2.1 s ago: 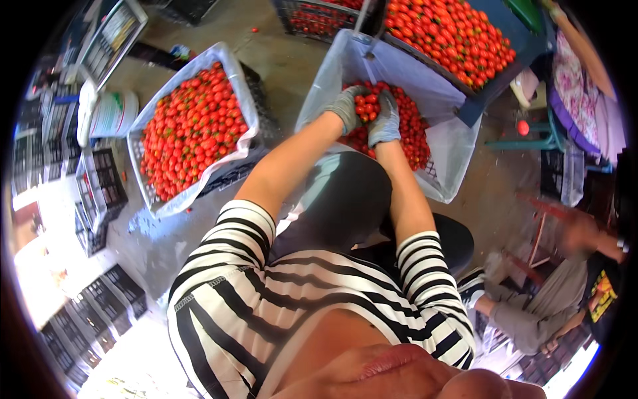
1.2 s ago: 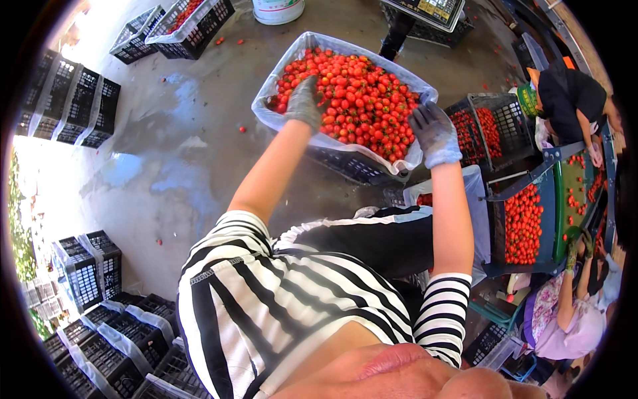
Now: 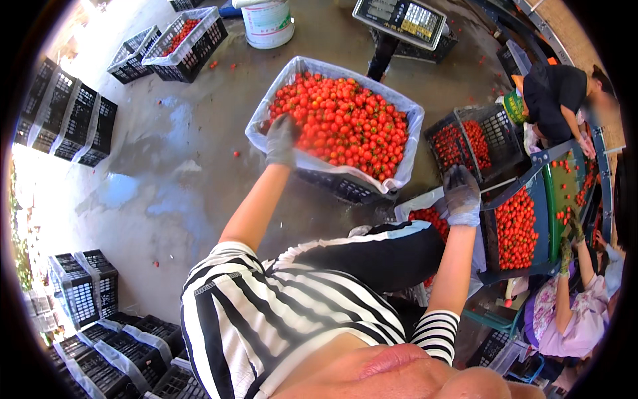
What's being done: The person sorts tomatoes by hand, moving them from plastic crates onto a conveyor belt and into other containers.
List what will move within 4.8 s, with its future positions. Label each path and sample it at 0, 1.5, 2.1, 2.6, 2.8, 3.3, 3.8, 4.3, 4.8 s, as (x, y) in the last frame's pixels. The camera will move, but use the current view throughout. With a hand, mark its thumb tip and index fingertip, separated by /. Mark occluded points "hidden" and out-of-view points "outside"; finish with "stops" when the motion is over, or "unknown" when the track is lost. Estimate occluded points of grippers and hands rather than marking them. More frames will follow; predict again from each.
left hand: (291, 117)/(289, 114) (318, 132)/(320, 112) (295, 148)/(291, 133) (327, 89)/(329, 85) (332, 78)/(333, 71) (372, 195)/(369, 192) (336, 179)/(333, 169) (343, 180)/(340, 171) (392, 227)/(397, 220)
right hand: (468, 175)/(461, 166) (371, 125)/(372, 115) (376, 116)/(376, 106) (415, 133)/(413, 135) (422, 145)/(424, 141) (410, 169)/(407, 159) (462, 164)/(464, 156) (471, 216)/(473, 209) (483, 250)/(485, 243)

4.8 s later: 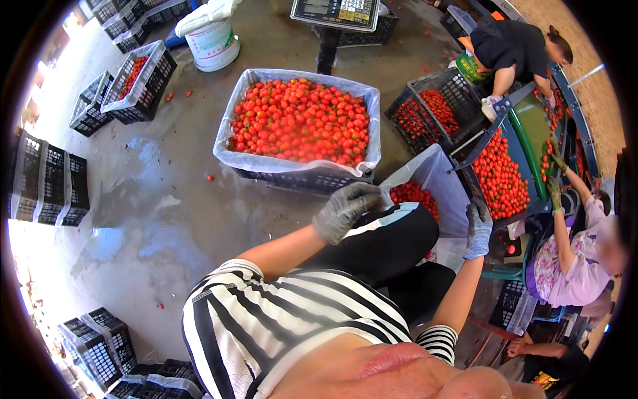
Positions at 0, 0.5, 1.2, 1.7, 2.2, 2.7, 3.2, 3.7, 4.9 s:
lined black crate full of tomatoes: (299, 126) (299, 126) (299, 126) (299, 126) (299, 126) (299, 126) (299, 126) (300, 127) (190, 171)
left hand: (377, 204)/(380, 197) (460, 204)/(460, 203) (278, 99)/(288, 95) (202, 90)/(204, 91) (227, 125)/(225, 122) (314, 111)/(315, 103) (258, 104)/(251, 105) (234, 139)/(229, 138) (155, 249)/(147, 251)
right hand: (472, 206)/(472, 200) (491, 223)/(494, 217) (474, 179)/(474, 170) (403, 127)/(407, 123) (374, 145)/(375, 148) (388, 129)/(393, 123) (378, 141)/(385, 144) (378, 145)/(383, 148) (211, 151)/(211, 148)

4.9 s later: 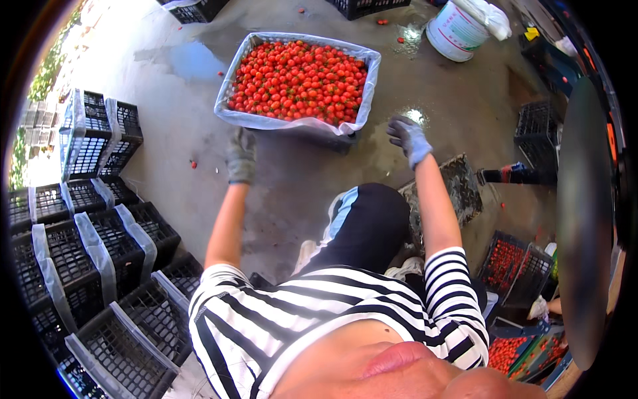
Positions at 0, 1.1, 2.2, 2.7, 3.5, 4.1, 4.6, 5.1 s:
left hand: (250, 136)/(239, 127) (493, 323)/(500, 316) (485, 315)/(479, 311) (487, 326)/(482, 323) stops
right hand: (393, 123)/(392, 118) (462, 382)/(462, 384) (429, 371)/(428, 368) (463, 365)/(469, 368) (487, 345)/(484, 346) (501, 365)/(501, 369) (481, 343)/(480, 342) (516, 363)/(518, 366)

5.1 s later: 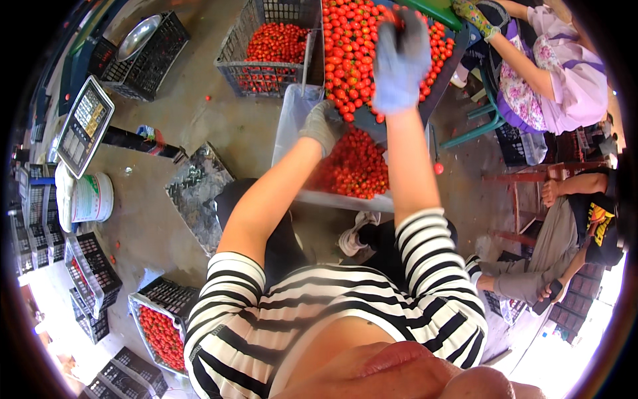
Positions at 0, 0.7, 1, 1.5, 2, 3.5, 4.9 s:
right hand: (392, 29)/(401, 21) (379, 101)/(387, 94) (356, 9)/outside (346, 125)/(349, 112) (368, 122)/(378, 107) (403, 128)/(412, 120) outside

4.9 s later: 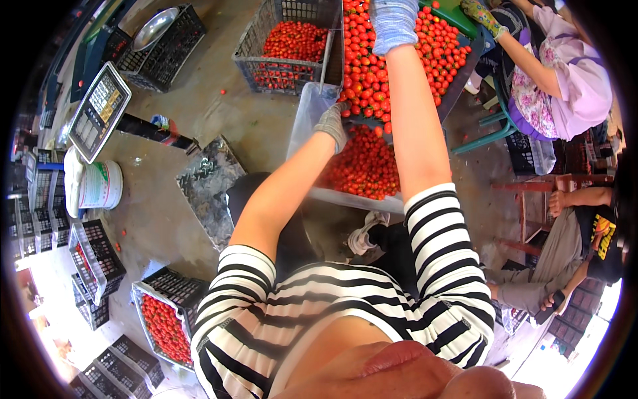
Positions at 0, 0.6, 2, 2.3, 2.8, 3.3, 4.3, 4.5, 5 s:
right hand: outside (380, 121)/(385, 112) (355, 82)/(359, 70) (374, 129)/(382, 115) (380, 115)/(388, 103) (359, 115)/(364, 102) (345, 113)/(348, 95) (354, 123)/(357, 105) (373, 115)/(384, 100)

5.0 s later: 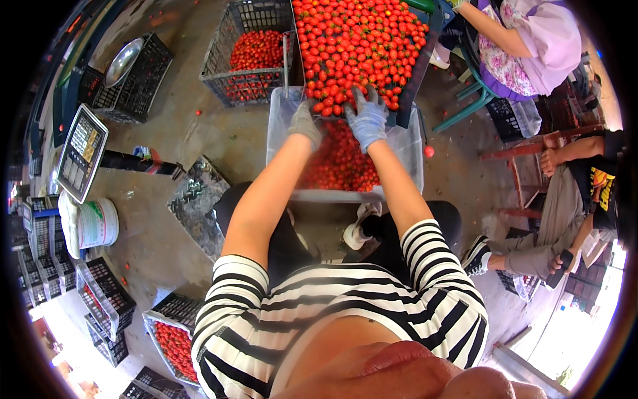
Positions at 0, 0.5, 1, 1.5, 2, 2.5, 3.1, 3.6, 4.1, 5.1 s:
right hand: (346, 106)/(355, 89) (344, 115)/(351, 100) (322, 109)/(326, 92) (360, 110)/(367, 99) (325, 113)/(328, 96) (342, 109)/(350, 93) (363, 108)/(373, 95) (316, 105)/(320, 89) (318, 109)/(319, 95) (315, 101)/(318, 89)

